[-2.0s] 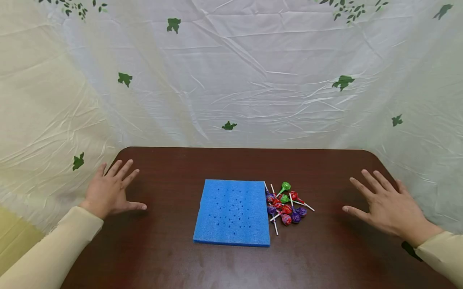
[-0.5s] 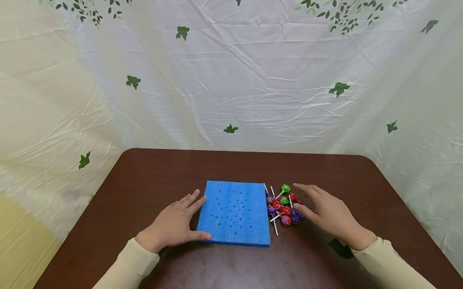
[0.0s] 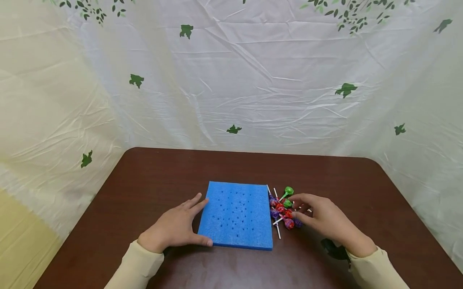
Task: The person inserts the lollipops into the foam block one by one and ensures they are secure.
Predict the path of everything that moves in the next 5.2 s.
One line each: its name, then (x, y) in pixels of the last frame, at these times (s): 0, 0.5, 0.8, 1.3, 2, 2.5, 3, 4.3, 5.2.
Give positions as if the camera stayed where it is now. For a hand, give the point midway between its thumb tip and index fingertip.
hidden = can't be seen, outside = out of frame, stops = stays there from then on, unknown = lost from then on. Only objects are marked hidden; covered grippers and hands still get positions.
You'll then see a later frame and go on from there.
purple lollipop: (298, 222) (298, 222) (298, 221) (297, 221) (301, 216) (295, 211) (281, 197) (241, 173) (230, 178)
right hand: (297, 206) (304, 214) (303, 219) (302, 222) (305, 217) (299, 210) (283, 198) (246, 173) (236, 177)

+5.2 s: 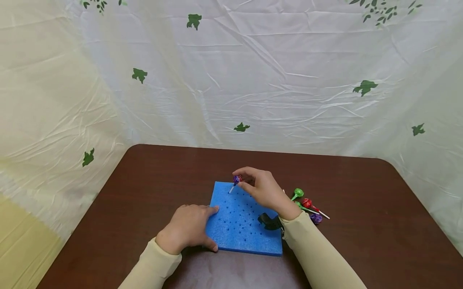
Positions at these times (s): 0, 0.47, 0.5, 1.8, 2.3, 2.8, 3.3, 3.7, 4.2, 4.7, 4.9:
right hand: (244, 179) (243, 179) (242, 179) (239, 181) (242, 180) (265, 178) (303, 187) (316, 188) (313, 197) (311, 200) (313, 196)

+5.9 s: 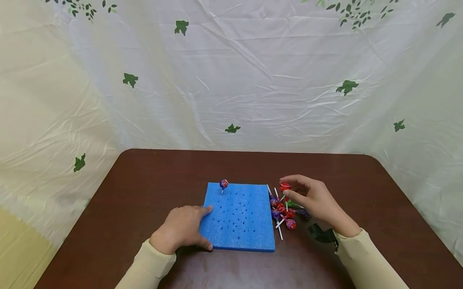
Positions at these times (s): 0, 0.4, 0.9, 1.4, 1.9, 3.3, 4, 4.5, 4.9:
red lollipop: (285, 187) (273, 187) (263, 188) (254, 178) (241, 176) (237, 179) (236, 181) stops
right hand: (289, 187) (278, 187) (268, 187) (260, 179) (248, 177) (244, 178) (243, 181) stops

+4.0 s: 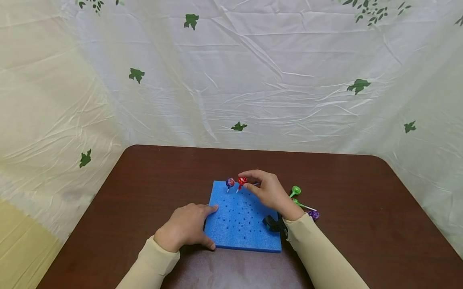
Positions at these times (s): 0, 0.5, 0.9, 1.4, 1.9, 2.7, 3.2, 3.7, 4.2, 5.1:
green lollipop: (296, 190) (296, 190) (296, 190) (296, 190) (296, 190) (296, 190) (296, 190) (296, 192) (303, 186) (293, 179)
right hand: (249, 181) (248, 182) (249, 182) (256, 179) (279, 177) (304, 187) (303, 188) (301, 190) (308, 184) (297, 180)

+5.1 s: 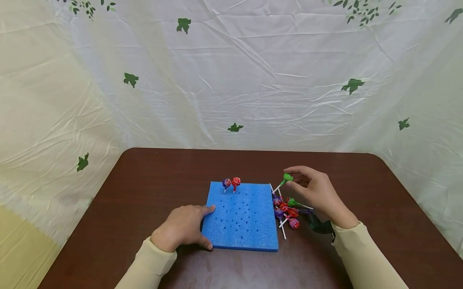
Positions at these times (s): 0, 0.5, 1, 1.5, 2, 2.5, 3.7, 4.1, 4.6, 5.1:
green lollipop: (288, 177) (279, 179) (269, 181) (257, 174) (254, 177) (253, 178) (251, 181) stops
right hand: (293, 178) (286, 178) (275, 179) (263, 174) (261, 177) (260, 177) (258, 180) stops

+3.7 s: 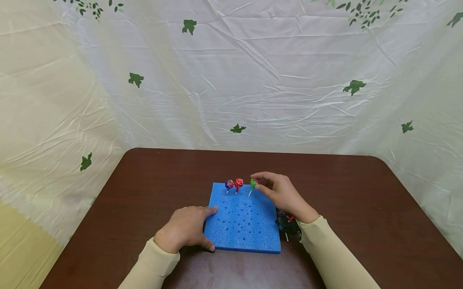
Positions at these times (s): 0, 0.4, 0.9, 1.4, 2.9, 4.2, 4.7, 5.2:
right hand: (261, 182) (260, 183) (259, 184) (259, 184) (290, 177) (299, 196) (298, 199) (300, 195)

